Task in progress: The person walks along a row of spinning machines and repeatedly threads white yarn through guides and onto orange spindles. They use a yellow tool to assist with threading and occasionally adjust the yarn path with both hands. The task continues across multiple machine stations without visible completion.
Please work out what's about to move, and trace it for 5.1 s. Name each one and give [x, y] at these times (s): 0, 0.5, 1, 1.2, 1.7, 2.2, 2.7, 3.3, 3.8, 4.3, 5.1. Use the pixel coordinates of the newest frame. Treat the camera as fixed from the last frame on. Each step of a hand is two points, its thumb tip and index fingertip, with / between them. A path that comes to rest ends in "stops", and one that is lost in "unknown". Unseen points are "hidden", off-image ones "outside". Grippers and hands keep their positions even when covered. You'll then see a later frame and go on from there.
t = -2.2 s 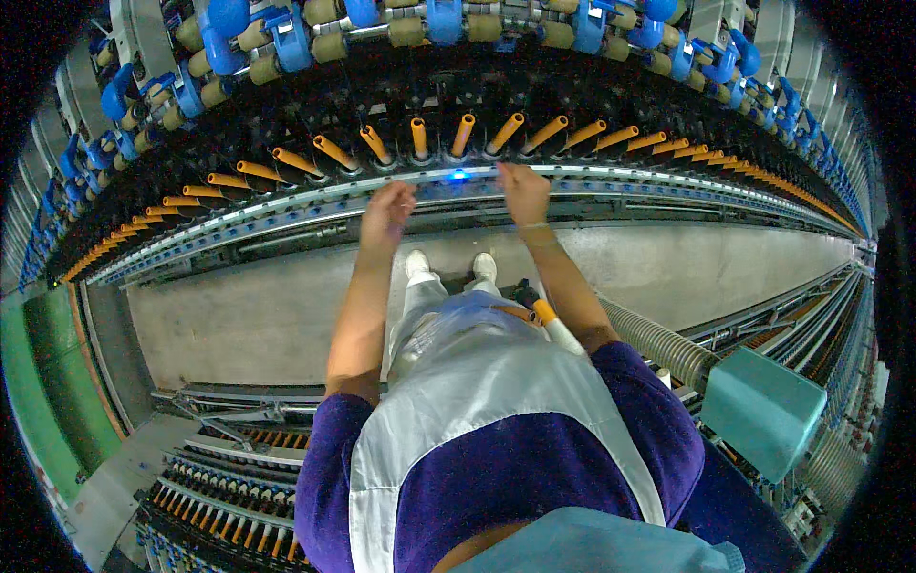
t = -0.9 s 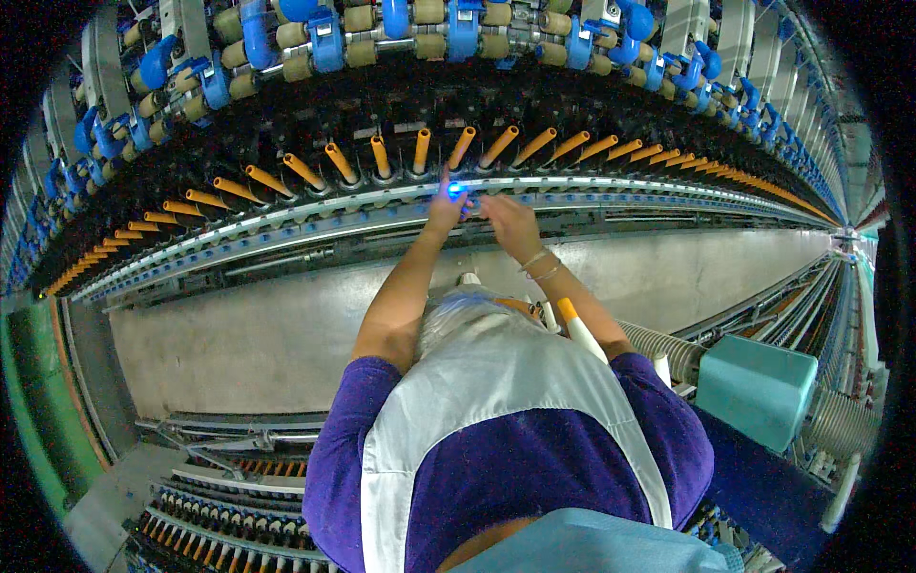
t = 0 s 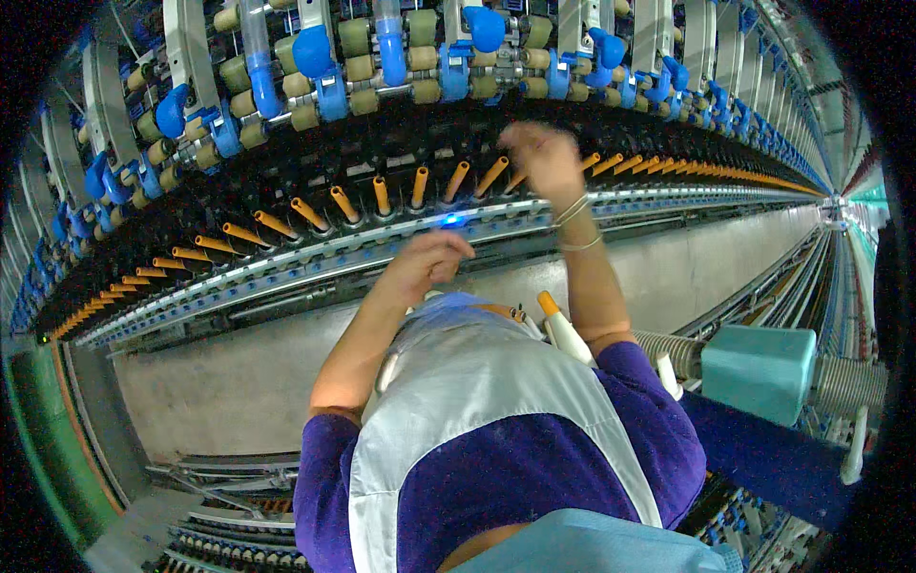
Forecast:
white yarn bobbin with yellow-orange tip: [564, 329] [564, 329] [306, 391] [195, 419] [119, 448] [204, 502] [650, 381] stops
orange spindle tube: [457, 180] [457, 180] [457, 180] [457, 180] [457, 180] [457, 180] [457, 180] [457, 180] [457, 180] [499, 152] [514, 255]
left hand: [459, 250]/[473, 242] [498, 179]/[508, 189] [268, 361]/[284, 368] [200, 427]/[212, 431] [157, 452]/[160, 447] [182, 481]/[197, 495] [310, 359]/[315, 356] [437, 230]/[435, 226] [445, 224]/[433, 215] [454, 84]/[482, 72] [500, 182]/[545, 188]
right hand: [510, 131]/[504, 131] [508, 51]/[513, 58] [316, 302]/[317, 288] [379, 329]/[382, 320] [168, 319]/[172, 309] [179, 403]/[186, 396] [419, 418]/[414, 422] [484, 368]/[481, 372] [527, 256]/[526, 265] [521, 190]/[503, 193] [548, 174]/[530, 192]

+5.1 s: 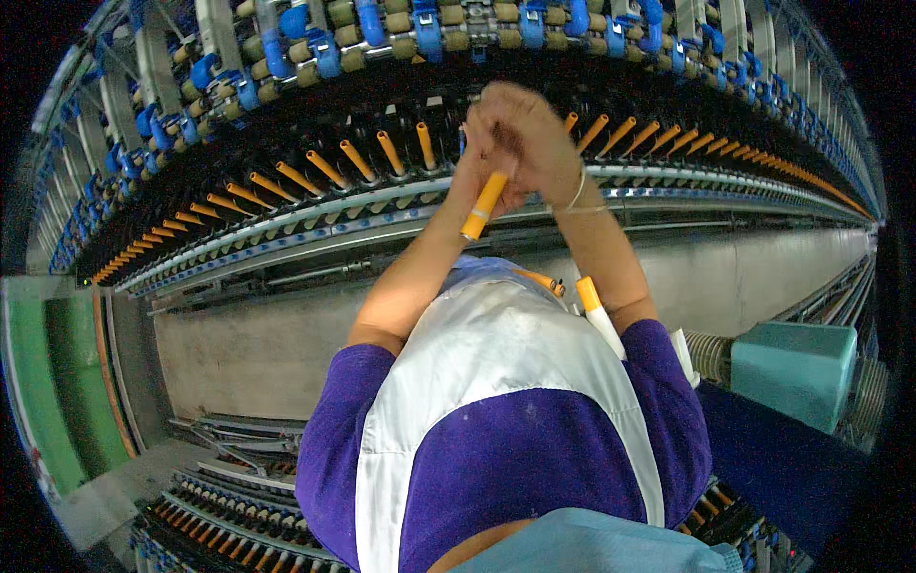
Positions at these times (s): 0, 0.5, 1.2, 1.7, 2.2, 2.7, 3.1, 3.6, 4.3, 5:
orange spindle tube: [491, 191] [348, 272] [255, 287] [261, 276] [274, 273] [468, 99] [466, 145] stops
left hand: [478, 123]/[531, 133] [353, 279]/[348, 267] [256, 277]/[258, 275] [249, 267]/[256, 259] [269, 259]/[269, 258] [472, 105]/[473, 98] [468, 155]/[450, 129] [464, 189]/[466, 195] [468, 69]/[474, 74] [412, 347]/[439, 330]
right hand: [496, 94]/[484, 114] [485, 212]/[485, 220] [467, 191]/[466, 193] [470, 210]/[476, 215] [477, 183]/[472, 178] [572, 184]/[577, 181] [658, 103]/[630, 91] outside outside outside

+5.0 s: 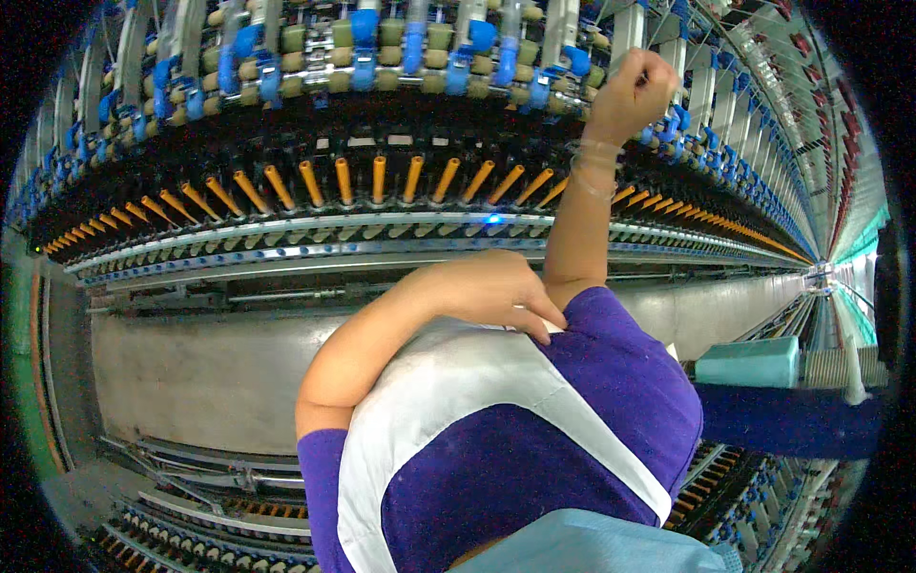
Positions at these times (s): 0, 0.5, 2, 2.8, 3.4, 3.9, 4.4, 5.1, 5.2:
left hand: [544, 340]/[557, 327] [182, 365]/[190, 367] [86, 433]/[91, 441] [33, 317]/[34, 322] [44, 164]/[45, 163] [72, 157]/[72, 159] [112, 56]/[115, 55] [177, 25]/[179, 26] [178, 27]/[180, 27]
right hand: [618, 59]/[613, 64] [218, 369]/[189, 360] [27, 323]/[29, 321] [21, 226]/[25, 229] [48, 165]/[51, 168] [78, 109]/[83, 111] [107, 88]/[112, 90] [169, 34]/[180, 37] [171, 33]/[182, 37]

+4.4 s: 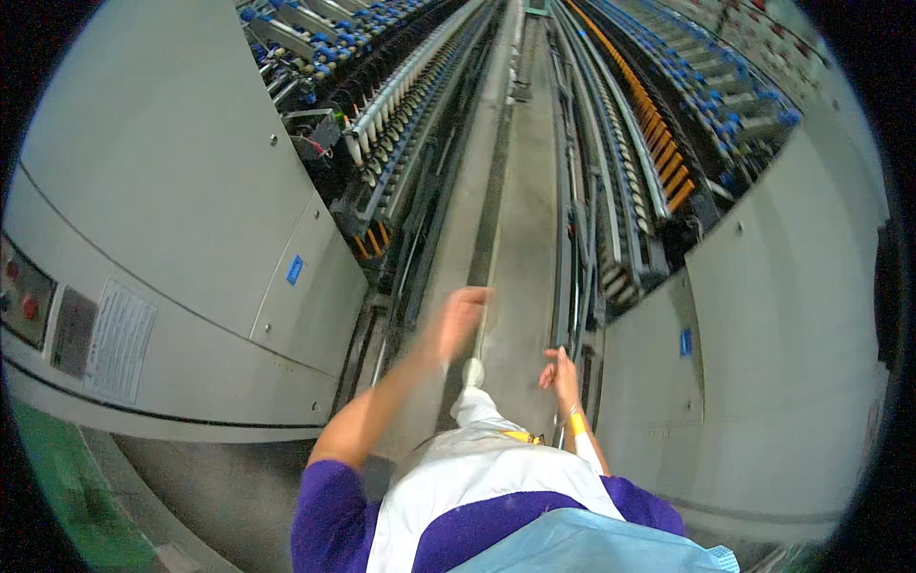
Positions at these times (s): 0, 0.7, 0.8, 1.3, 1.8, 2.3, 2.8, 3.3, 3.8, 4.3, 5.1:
left hand: [471, 329]/[479, 315] [537, 145]/[543, 143] [539, 147]/[545, 145] [542, 104]/[539, 108] [525, 73]/[525, 77] [558, 62]/[557, 65] [564, 55]/[564, 59] [566, 45]/[566, 46] [563, 41]/[565, 43] [562, 33]/[561, 35] [568, 34]/[568, 37]
right hand: [560, 349]/[545, 352] [565, 153]/[547, 161] [566, 150]/[549, 159] [548, 103]/[543, 110] [545, 72]/[543, 72] [583, 70]/[583, 73] [578, 38]/[578, 40] [579, 33]/[581, 34] [585, 26]/[587, 28] [556, 51]/[557, 55] [567, 41]/[568, 43]

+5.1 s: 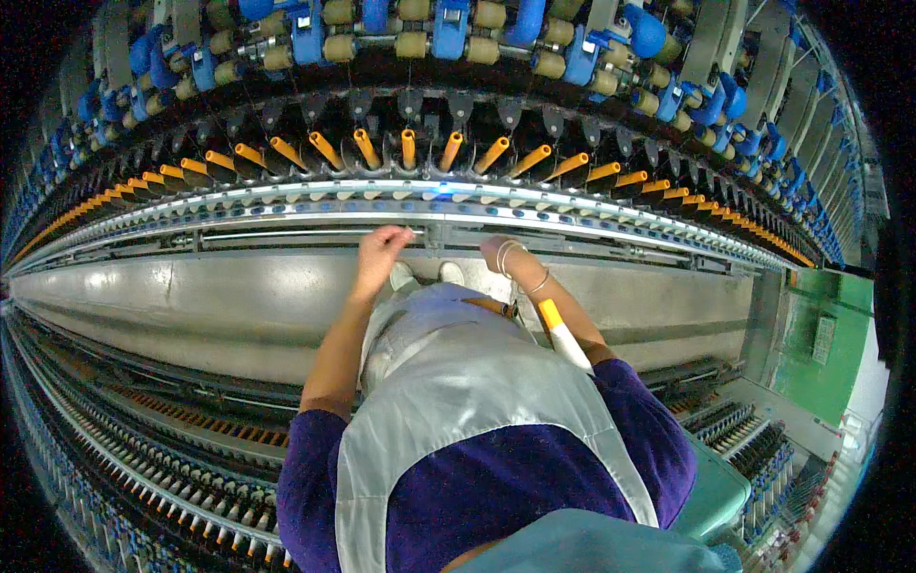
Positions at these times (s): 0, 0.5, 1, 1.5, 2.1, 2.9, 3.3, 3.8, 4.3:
left hand: [409, 231]/[411, 234] [396, 227]/[394, 227] [384, 239]/[382, 238] [372, 233]/[370, 231] [384, 196]/[392, 196] [451, 191]/[435, 169] [464, 209]/[461, 192] [414, 241]/[434, 237] [472, 107]/[466, 77]
right hand: [483, 250]/[482, 243] [468, 234]/[473, 231] [441, 203]/[445, 205] [452, 219]/[450, 217] [485, 193]/[485, 194] [510, 220]/[506, 212] [501, 123]/[487, 115] [456, 181]/[444, 188] [501, 14]/[515, 30]

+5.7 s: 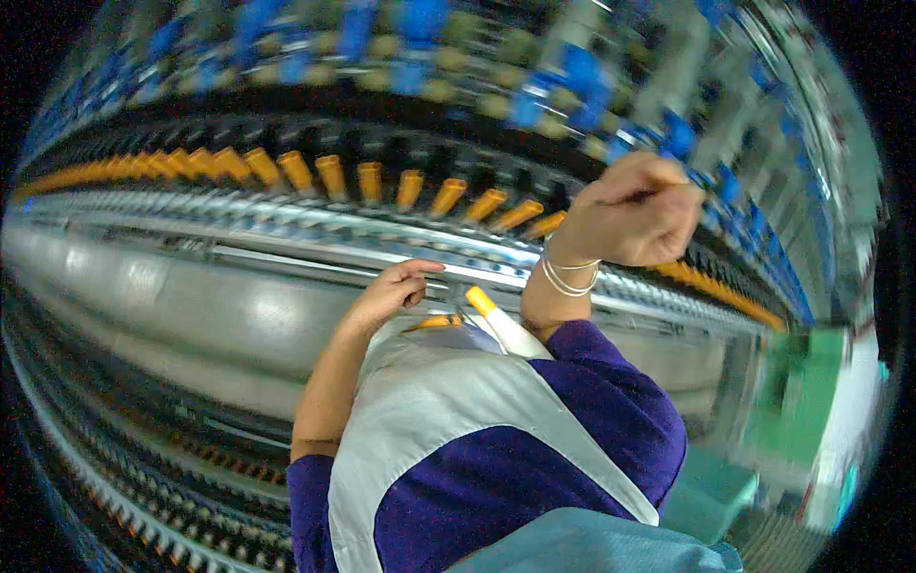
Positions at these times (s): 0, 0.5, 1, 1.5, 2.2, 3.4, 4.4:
left hand: [425, 287]/[443, 273] [188, 358]/[190, 343] [99, 377]/[100, 369] [28, 302]/[31, 294] unknown
right hand: [678, 193]/[629, 168] [286, 283]/[296, 278] [193, 276]/[198, 271] [114, 270]/[118, 272] [24, 232]/[26, 236] unknown

